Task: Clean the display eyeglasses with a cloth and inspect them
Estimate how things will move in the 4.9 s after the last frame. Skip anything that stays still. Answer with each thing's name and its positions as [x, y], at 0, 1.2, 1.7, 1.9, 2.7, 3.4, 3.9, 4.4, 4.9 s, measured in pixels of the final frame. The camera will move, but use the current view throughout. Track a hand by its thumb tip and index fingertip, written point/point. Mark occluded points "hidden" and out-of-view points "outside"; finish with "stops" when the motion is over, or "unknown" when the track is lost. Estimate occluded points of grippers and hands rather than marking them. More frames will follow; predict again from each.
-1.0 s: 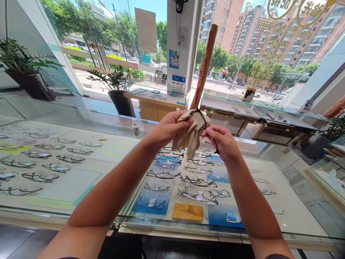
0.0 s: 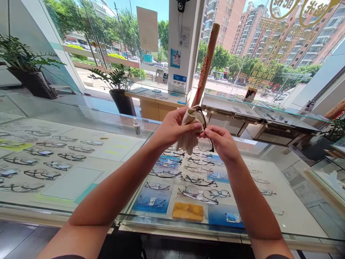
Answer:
left hand: [204, 129]/[200, 121] [208, 124]/[199, 130] [199, 128]/[198, 132] [202, 132]/[199, 129] [207, 134]/[204, 127] [201, 122]/[203, 127] [201, 120]/[200, 125] [203, 126]/[200, 125] [205, 131]/[197, 125]

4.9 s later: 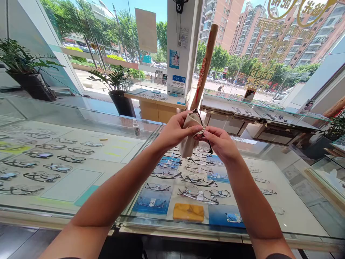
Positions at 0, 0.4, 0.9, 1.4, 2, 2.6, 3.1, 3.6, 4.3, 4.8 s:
beige cleaning cloth: [190, 135] [189, 136] [190, 135] [189, 134] [187, 131] [191, 127] [195, 128] [194, 131] [195, 127] [195, 127]
left hand: [204, 131]/[197, 126] [199, 116]/[194, 128] [203, 126]/[195, 127] [199, 124]/[198, 127] [189, 106]/[190, 120] [188, 110]/[190, 116] [199, 120]/[192, 118] [201, 119]/[201, 128] [199, 116]/[197, 119] [202, 131]/[199, 121]

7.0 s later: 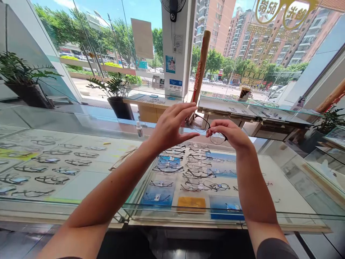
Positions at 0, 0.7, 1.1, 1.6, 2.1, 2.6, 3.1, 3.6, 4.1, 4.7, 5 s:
black-framed eyeglasses: [208, 129] [213, 128] [210, 130] [208, 125] [197, 109] stops
left hand: [200, 134]/[200, 110] [206, 136]/[203, 114] [201, 136]/[199, 117] [199, 132]/[196, 115] [189, 116]/[178, 100] [190, 115]/[180, 101] [190, 114]/[178, 102] [189, 114]/[178, 102] [189, 113]/[179, 103] stops
right hand: [210, 130]/[211, 134] [214, 129]/[216, 135] [211, 130]/[213, 136] [213, 121]/[209, 128] [209, 121]/[217, 107] [209, 118]/[216, 107] stops

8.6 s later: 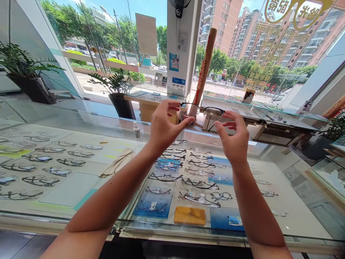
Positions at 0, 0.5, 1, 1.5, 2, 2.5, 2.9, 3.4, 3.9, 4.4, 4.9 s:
black-framed eyeglasses: [202, 113] [202, 113] [202, 113] [202, 115] [205, 115] [206, 117] [207, 118] [208, 122] [209, 130] [208, 131] [205, 130]
left hand: [195, 119]/[181, 105] [194, 118]/[182, 104] [195, 118]/[182, 105] [196, 120]/[180, 103] [195, 122]/[183, 104] [196, 124]/[186, 105] [197, 125]/[188, 107] [199, 130]/[192, 108] [200, 136]/[199, 114] stops
right hand: [216, 123]/[224, 113] [216, 122]/[224, 113] [216, 122]/[225, 113] [231, 116]/[228, 114] [229, 119]/[229, 118] [231, 120]/[228, 120] [231, 121]/[229, 119] [227, 124]/[222, 119] [212, 131]/[212, 134] [209, 132]/[209, 134] [207, 132]/[205, 133]

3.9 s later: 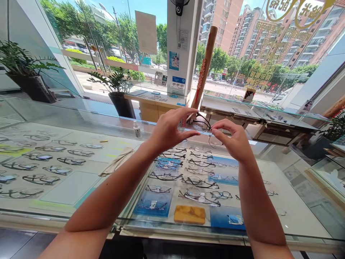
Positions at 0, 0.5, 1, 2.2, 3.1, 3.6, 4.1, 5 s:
black-framed eyeglasses: [209, 129] [209, 130] [206, 130] [179, 157] [165, 186] [165, 187] [164, 184] [192, 146]
left hand: [201, 135]/[199, 113] [202, 136]/[200, 112] [199, 136]/[200, 110] [179, 160]/[174, 161] [164, 182]/[165, 183] [163, 184]/[164, 186] [167, 174]/[167, 174] [195, 148]/[190, 150]
right hand: [213, 130]/[212, 133] [209, 131]/[209, 133] [207, 132]/[205, 132] [207, 152]/[211, 159] [212, 152]/[218, 159] [212, 151]/[218, 161] [213, 151]/[219, 161] [214, 150]/[215, 163]

